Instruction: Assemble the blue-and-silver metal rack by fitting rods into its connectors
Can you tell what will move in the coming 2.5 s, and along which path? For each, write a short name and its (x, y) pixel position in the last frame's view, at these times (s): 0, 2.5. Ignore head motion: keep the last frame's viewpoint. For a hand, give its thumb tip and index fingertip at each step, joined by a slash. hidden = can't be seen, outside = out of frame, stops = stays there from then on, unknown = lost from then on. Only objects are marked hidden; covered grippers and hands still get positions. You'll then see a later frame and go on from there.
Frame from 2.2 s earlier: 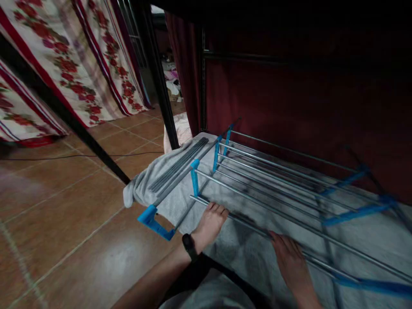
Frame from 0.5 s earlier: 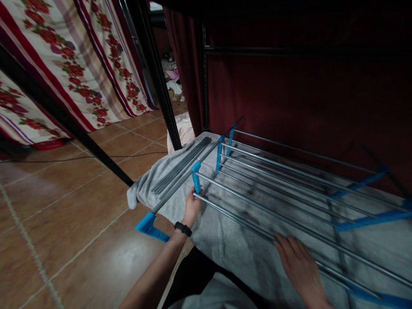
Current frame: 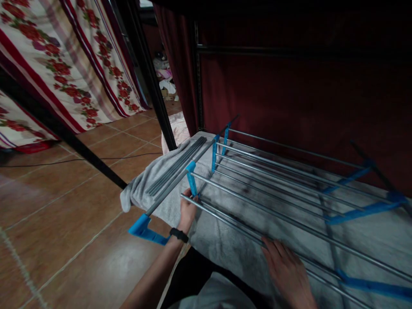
silver metal rod: (248, 233) (250, 223)
left hand: (198, 197)/(195, 191) (206, 205)/(205, 201)
right hand: (265, 252)/(263, 241) (271, 239)/(268, 228)

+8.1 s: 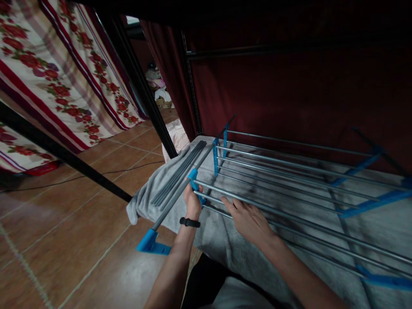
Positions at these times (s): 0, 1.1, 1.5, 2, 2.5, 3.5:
right hand: (236, 211)/(222, 199) (238, 209)/(222, 196) (236, 207)/(224, 196) (214, 199)/(207, 186) (213, 197)/(208, 188) (220, 208)/(216, 205)

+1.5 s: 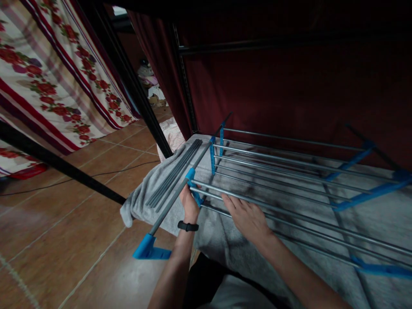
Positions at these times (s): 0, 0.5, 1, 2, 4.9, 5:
silver metal rod: (267, 215) (267, 215) (267, 215) (262, 223) (260, 216) (264, 218)
right hand: (233, 206)/(221, 195) (210, 198)/(203, 186) (210, 197)/(204, 188) (217, 207)/(213, 204) (273, 222)/(270, 222) (273, 221)/(272, 221)

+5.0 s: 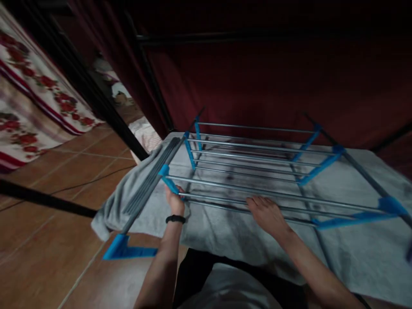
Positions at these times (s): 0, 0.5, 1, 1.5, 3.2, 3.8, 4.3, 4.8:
blue-and-silver metal rack: (245, 172) (244, 168) (244, 167) (244, 167) (265, 162) stops
silver metal rod: (241, 203) (244, 201) (244, 200) (244, 199) (255, 190) (261, 191) stops
left hand: (166, 185)/(176, 189) (165, 184)/(175, 193) (166, 184)/(175, 192) (166, 184)/(176, 192) (280, 191)/(285, 185) (283, 192)/(285, 189) (279, 192)/(283, 189) (278, 192)/(283, 191)

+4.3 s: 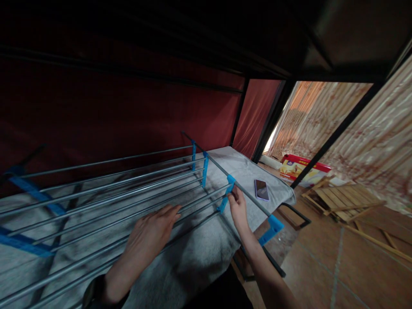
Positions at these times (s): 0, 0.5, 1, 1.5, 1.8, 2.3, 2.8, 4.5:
blue-and-silver metal rack: (151, 196) (150, 194) (149, 194) (120, 219) (121, 224) (127, 220) (139, 213) (138, 211)
silver metal rod: (158, 229) (155, 231) (153, 234) (140, 252) (143, 252) (145, 252) (145, 252) (149, 247)
left hand: (175, 215)/(181, 209) (173, 218)/(181, 211) (172, 219)/(179, 217) (174, 228)/(175, 227) (169, 230)/(168, 225) outside outside outside
right hand: (229, 195)/(231, 184) (228, 196)/(230, 185) (226, 197)/(229, 185) (210, 218)/(212, 204) (196, 217)/(189, 206) (197, 218)/(191, 207) (198, 215)/(192, 206) (194, 212)/(192, 205)

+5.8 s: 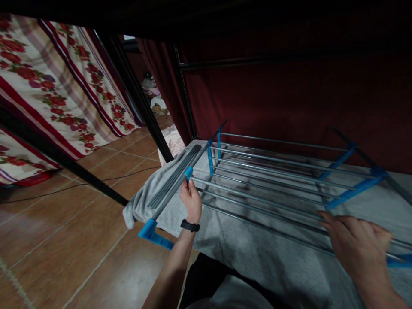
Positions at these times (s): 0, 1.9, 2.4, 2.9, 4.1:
blue-and-silver metal rack: (264, 180) (273, 177) (269, 177) stops
right hand: (322, 221)/(322, 213) (320, 214)/(320, 205) (398, 267)/outside outside outside/(410, 241)

